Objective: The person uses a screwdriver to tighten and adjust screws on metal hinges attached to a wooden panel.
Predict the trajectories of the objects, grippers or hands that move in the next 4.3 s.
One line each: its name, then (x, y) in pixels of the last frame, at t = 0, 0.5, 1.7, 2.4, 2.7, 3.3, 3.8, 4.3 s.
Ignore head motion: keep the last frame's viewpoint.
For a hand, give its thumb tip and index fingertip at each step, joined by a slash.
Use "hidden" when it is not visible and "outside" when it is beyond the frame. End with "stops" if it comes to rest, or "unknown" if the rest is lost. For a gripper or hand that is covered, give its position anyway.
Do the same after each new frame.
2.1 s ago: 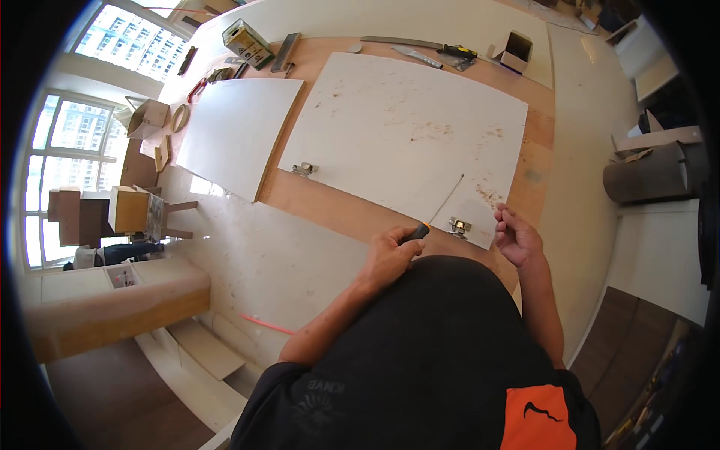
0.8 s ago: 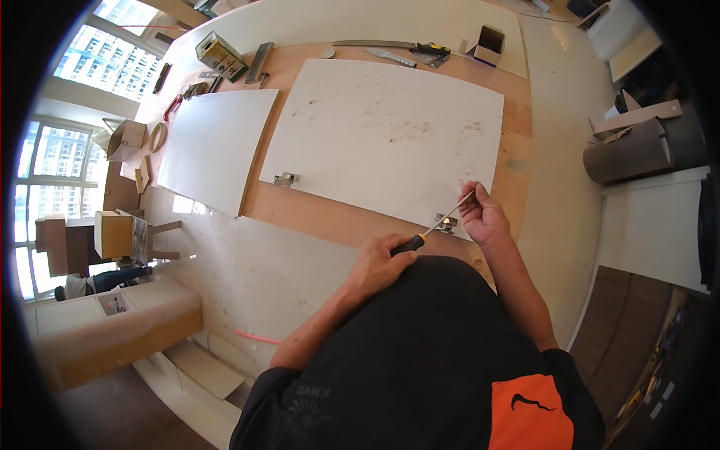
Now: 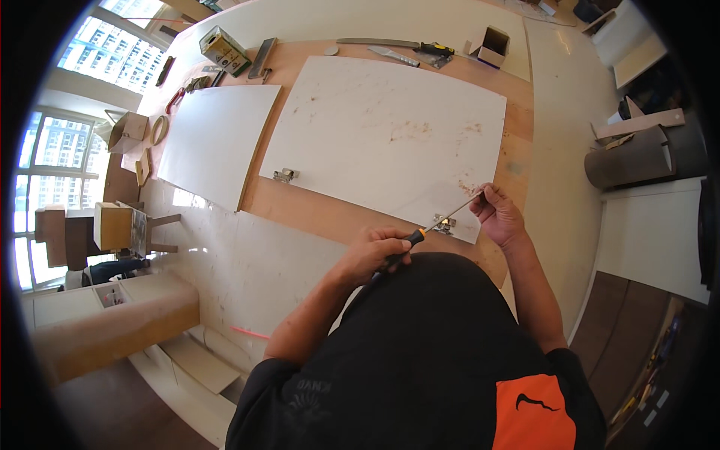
black and yellow handled screwdriver: (429, 228) (408, 236) (447, 211) (457, 209) (458, 211) (448, 214) (439, 217) (438, 216)
left hand: (406, 240)/(414, 238) (385, 246)/(390, 244) (429, 204)/(416, 205) (437, 205)/(430, 208) (438, 207)/(431, 210) (432, 212)/(422, 216) (432, 217)/(420, 219) (423, 223)/(417, 218)
right hand: (490, 184)/(485, 184) (455, 212)/(455, 209) (443, 222)/(427, 217) (441, 221)/(425, 217) (440, 222)/(425, 218) (442, 225)/(432, 222) stops

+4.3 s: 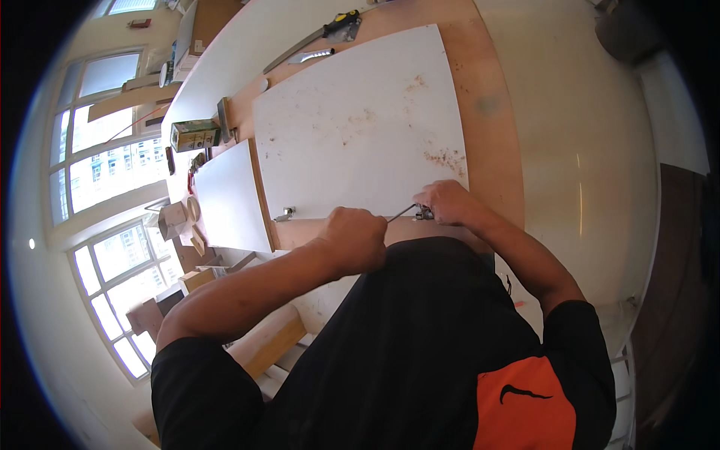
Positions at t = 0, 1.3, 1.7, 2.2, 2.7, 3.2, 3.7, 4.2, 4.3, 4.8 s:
left hand: (373, 237)/(371, 230) (364, 228)/(361, 225) (372, 224)/(369, 225) (374, 221)/(371, 219) (371, 221)/(369, 213) (366, 227)/(359, 223) (369, 233)/(362, 236) (368, 227)/(367, 220) (369, 224)/(370, 226) (371, 210)/(369, 210)

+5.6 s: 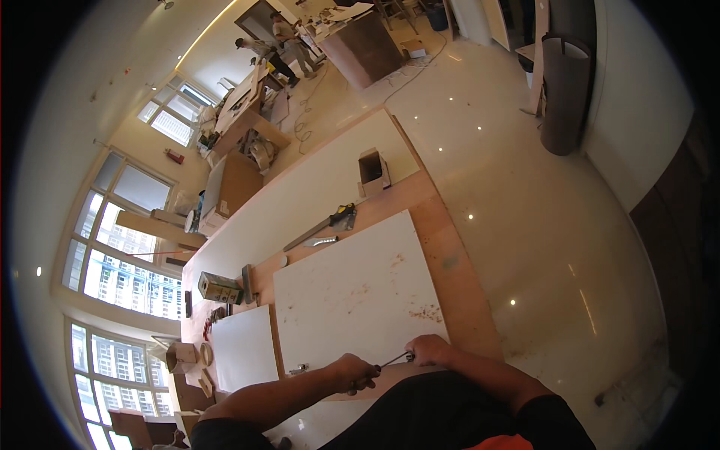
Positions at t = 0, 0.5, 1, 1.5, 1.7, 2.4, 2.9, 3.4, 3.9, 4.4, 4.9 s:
left hand: (381, 366)/(375, 375) (367, 363)/(363, 360) (370, 370)/(366, 364) (365, 376)/(364, 373) (373, 374)/(369, 370) (377, 367)/(375, 368) (370, 380)/(369, 376) (369, 373)/(366, 371) (375, 366)/(374, 370) (368, 358)/(366, 361) (367, 370)/(365, 365)
right hand: (419, 356)/(414, 352) (419, 356)/(414, 349) (419, 356)/(415, 350) (419, 357)/(414, 351) (419, 356)/(414, 350) (420, 356)/(412, 348) (420, 359)/(413, 352) (419, 353)/(415, 349) (421, 357)/(414, 351) (429, 359)/(416, 343) (425, 360)/(433, 355)

